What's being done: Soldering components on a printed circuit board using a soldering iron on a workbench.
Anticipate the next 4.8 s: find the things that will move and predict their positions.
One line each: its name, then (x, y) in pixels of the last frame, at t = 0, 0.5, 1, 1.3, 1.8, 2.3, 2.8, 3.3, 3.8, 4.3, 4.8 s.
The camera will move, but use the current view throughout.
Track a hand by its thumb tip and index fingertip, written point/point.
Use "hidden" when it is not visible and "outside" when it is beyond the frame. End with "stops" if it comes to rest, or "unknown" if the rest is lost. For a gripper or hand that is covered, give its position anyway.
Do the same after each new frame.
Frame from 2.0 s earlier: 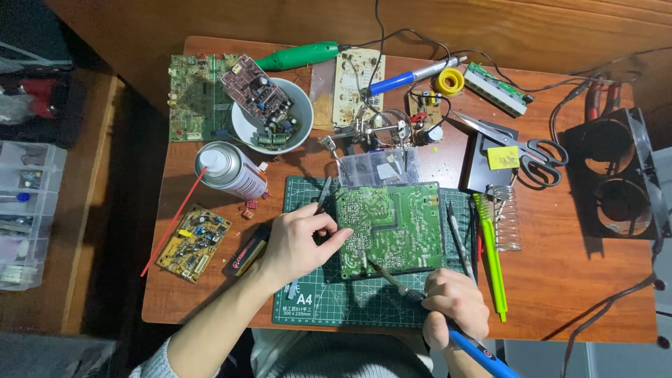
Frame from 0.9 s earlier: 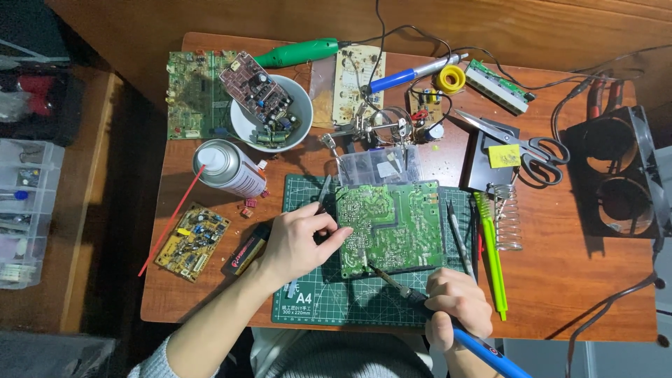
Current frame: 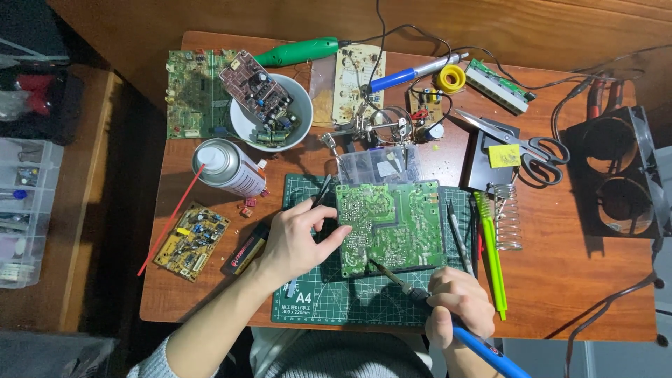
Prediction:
left hand: (348, 230)/(336, 219) (348, 228)/(335, 220) (347, 228)/(333, 230) (347, 228)/(333, 232) stops
right hand: (440, 307)/(429, 306) (440, 305)/(431, 303) (443, 306)/(432, 303) (450, 304)/(438, 303) (444, 300)/(434, 299) (446, 297)/(438, 299) (456, 304)/(444, 298) (449, 313)/(434, 305) (425, 311)/(416, 300) (426, 303)/(418, 298) (425, 299)/(417, 294)

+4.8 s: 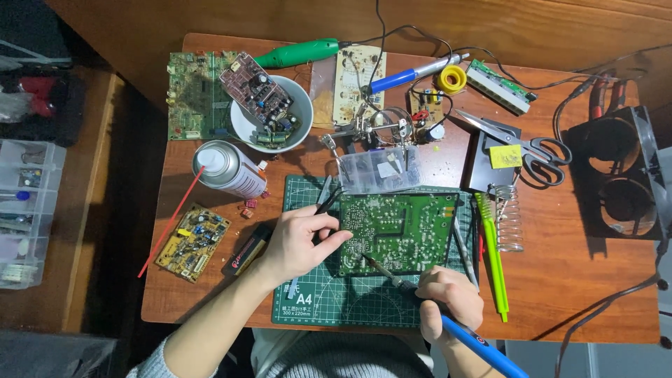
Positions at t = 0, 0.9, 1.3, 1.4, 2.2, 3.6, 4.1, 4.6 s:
blue-handled soldering iron: (442, 317) (443, 313) (448, 315) (451, 319) (440, 320) (522, 350) (500, 318) (485, 311)
left hand: (349, 235)/(337, 236) (348, 235)/(337, 236) (349, 234)/(336, 236) (348, 233)/(335, 235) (349, 232)/(336, 234) (346, 233)/(331, 236) (325, 272)/(339, 253) (346, 280)/(345, 266)
right hand: (426, 301)/(418, 296) (433, 298)/(421, 291) (440, 300)/(426, 295) (443, 304)/(429, 300) (428, 310)/(419, 304) (533, 349)/(504, 329) (492, 317)/(467, 295) (491, 321)/(465, 302)

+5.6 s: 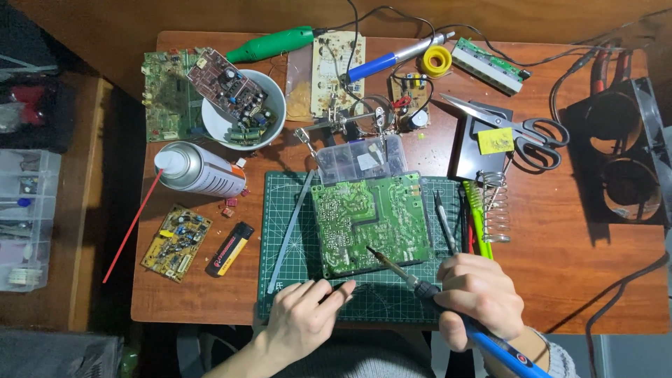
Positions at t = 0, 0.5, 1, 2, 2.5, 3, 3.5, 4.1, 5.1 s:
blue-handled soldering iron: (454, 313) (471, 310) (481, 313) (482, 310) (473, 285) (464, 275) (453, 280) (446, 280) (443, 279)
left hand: (344, 291)/(349, 287) (345, 290)/(338, 301) (347, 292)/(348, 292) (347, 294)/(351, 283) (349, 244)/(351, 234) stops
right hand: (448, 318)/(437, 301) (454, 295)/(443, 287) (467, 302)/(453, 288) (471, 300)/(460, 287) (457, 266)/(451, 271) (447, 260)/(443, 271) (436, 262)/(436, 277) (427, 267)/(428, 279) (426, 266)/(427, 279)

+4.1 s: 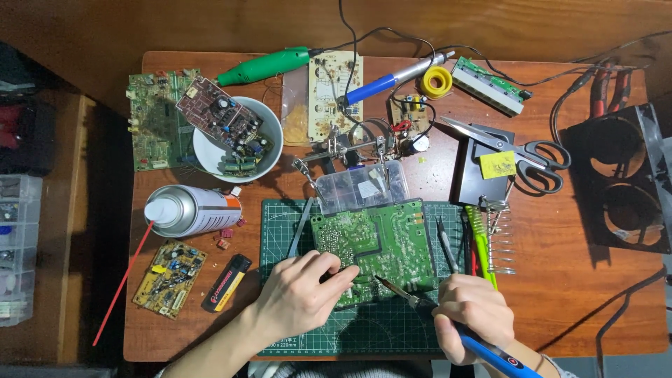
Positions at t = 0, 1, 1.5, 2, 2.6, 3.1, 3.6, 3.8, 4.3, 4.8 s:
blue-handled soldering iron: (457, 328) (454, 327) (455, 326) (456, 326) (456, 328) (466, 338) (457, 347) (460, 355) (453, 355) (454, 354)
large green circuit board with black edging: (375, 253) (375, 253) (375, 253) (375, 253) (375, 253) (372, 254) (364, 252) stops
black tweezers: hidden hidden hidden hidden hidden hidden (289, 271) (292, 276) (298, 286) (299, 287)
left hand: (348, 278)/(353, 269) (347, 280)/(352, 272) (347, 282)/(352, 273) (346, 280)/(351, 271) (322, 258)/(324, 253) (332, 259)/(299, 272) (322, 257)/(289, 279) (324, 261)/(296, 281) (327, 266)/(303, 285) (328, 265)/(303, 286)
right hand: (438, 314)/(437, 323) (436, 315)/(436, 323) (436, 311)/(434, 320) (438, 310)/(437, 320) (434, 310)/(435, 321) (445, 317)/(442, 322) (430, 322)/(427, 324) (430, 326)/(431, 330) (423, 328)/(424, 335) (424, 330)/(422, 333)

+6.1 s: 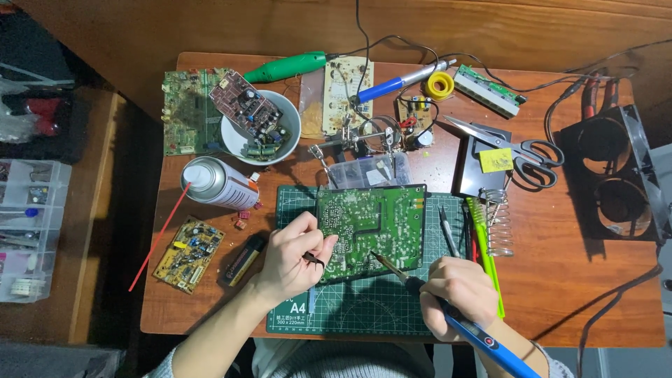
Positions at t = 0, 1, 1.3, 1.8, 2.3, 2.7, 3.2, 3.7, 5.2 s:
right hand: (425, 288)/(426, 298) (422, 294)/(422, 298) (421, 304)/(421, 300) (418, 293)/(421, 299) (429, 288)/(432, 299) (426, 284)/(431, 295) (431, 285)/(434, 296) (429, 289)/(434, 300) (425, 289)/(427, 300)

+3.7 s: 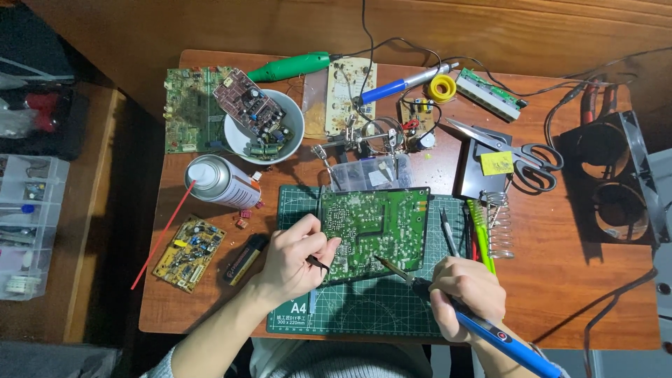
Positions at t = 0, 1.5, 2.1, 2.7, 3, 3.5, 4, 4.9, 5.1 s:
blue-handled soldering iron: (462, 315) (453, 315) stops

